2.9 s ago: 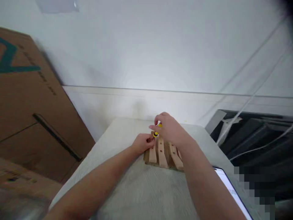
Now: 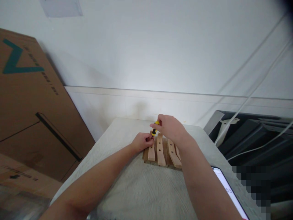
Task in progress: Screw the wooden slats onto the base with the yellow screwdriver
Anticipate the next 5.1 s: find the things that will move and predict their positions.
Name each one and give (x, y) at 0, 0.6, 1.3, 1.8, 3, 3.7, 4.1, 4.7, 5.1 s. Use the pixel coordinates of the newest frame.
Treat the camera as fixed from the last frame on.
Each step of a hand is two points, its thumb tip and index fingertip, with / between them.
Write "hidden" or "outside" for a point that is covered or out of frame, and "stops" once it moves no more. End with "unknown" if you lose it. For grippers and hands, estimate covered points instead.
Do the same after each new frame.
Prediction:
right hand: (152, 123)/(157, 124) (157, 125)/(152, 123) (152, 122)/(155, 122) (153, 122)/(155, 122) (152, 122)/(150, 120) (153, 122)/(155, 122) (151, 121)/(159, 125) (155, 121)/(161, 125) (152, 124)/(159, 127)

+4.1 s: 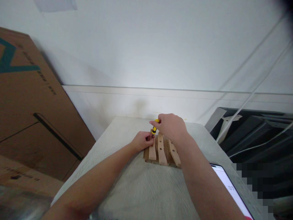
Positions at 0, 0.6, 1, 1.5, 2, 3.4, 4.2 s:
right hand: (151, 120)/(159, 123) (155, 119)/(162, 123) (152, 122)/(159, 125) (155, 122)/(152, 118) (152, 121)/(155, 119) (154, 123)/(149, 117) (158, 120)/(159, 119)

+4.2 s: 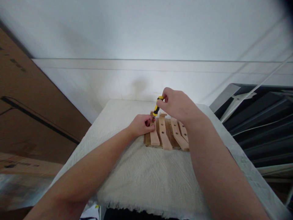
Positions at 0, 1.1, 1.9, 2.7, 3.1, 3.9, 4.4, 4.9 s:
yellow and black screwdriver: (157, 109) (154, 111) (154, 108) (157, 110) (156, 110) (151, 114) (153, 111) (154, 110)
right hand: (160, 100)/(161, 99) (153, 102)/(152, 97) (155, 100)/(153, 98) (154, 99)/(162, 104) (158, 102)/(155, 104) (158, 106)/(154, 101) (151, 106)/(149, 104) (153, 102)/(157, 101)

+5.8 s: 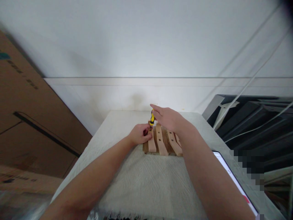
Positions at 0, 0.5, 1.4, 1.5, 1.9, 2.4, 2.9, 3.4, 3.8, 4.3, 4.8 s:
yellow and black screwdriver: (152, 120) (153, 120) (154, 120) (153, 120) (153, 121) (153, 121) (153, 121) (153, 122) (153, 122) (154, 122) (160, 112)
left hand: (150, 135)/(146, 134) (151, 135)/(147, 134) (150, 135)/(147, 135) (150, 135)/(147, 134) (150, 135)/(148, 135) (150, 135)/(148, 134) (150, 135)/(148, 134) (150, 135)/(148, 135) (150, 135)/(147, 135) (150, 135)/(148, 135) (149, 135)/(152, 132)
right hand: (151, 111)/(150, 105) (152, 110)/(153, 113) (150, 112)/(156, 114) (151, 112)/(151, 112) (149, 111)/(156, 114) (149, 111)/(157, 117) (151, 112)/(158, 115) (149, 113)/(157, 116) (148, 112)/(159, 117) (149, 114)/(160, 117) (160, 100)/(171, 110)

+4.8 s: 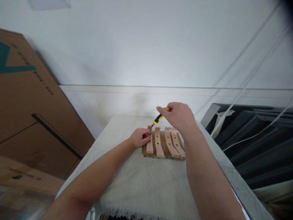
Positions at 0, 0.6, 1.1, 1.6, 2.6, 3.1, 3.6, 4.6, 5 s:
yellow and black screwdriver: (158, 118) (160, 117) (148, 109) (126, 126) (131, 135) (133, 135) (133, 109) (157, 125) (152, 127)
small dark screw: hidden (138, 141) (138, 141) hidden hidden hidden hidden (150, 137) (150, 138)
left hand: (149, 139)/(151, 136) (142, 126)/(146, 127) (123, 119)/(125, 118) (119, 129)/(119, 128) (132, 133)/(132, 134) (130, 131)/(133, 130) unknown
right hand: (159, 107)/(167, 117) (159, 108)/(164, 114) (146, 112)/(151, 109) (127, 132)/(132, 127) (134, 139)/(135, 135) (134, 138)/(135, 135) (138, 116)/(145, 108) (161, 124)/(157, 120) (156, 125)/(152, 123)

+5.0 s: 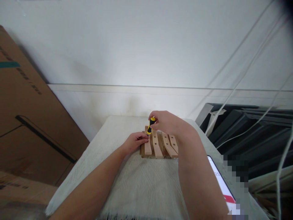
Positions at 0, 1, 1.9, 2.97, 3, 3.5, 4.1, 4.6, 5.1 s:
right hand: (154, 125)/(150, 123) (154, 125)/(150, 123) (149, 120)/(145, 121) (154, 122)/(155, 124) (154, 123)/(154, 124) (150, 122)/(153, 122) (149, 123)/(148, 123) (149, 123)/(149, 122) (151, 122)/(151, 123)

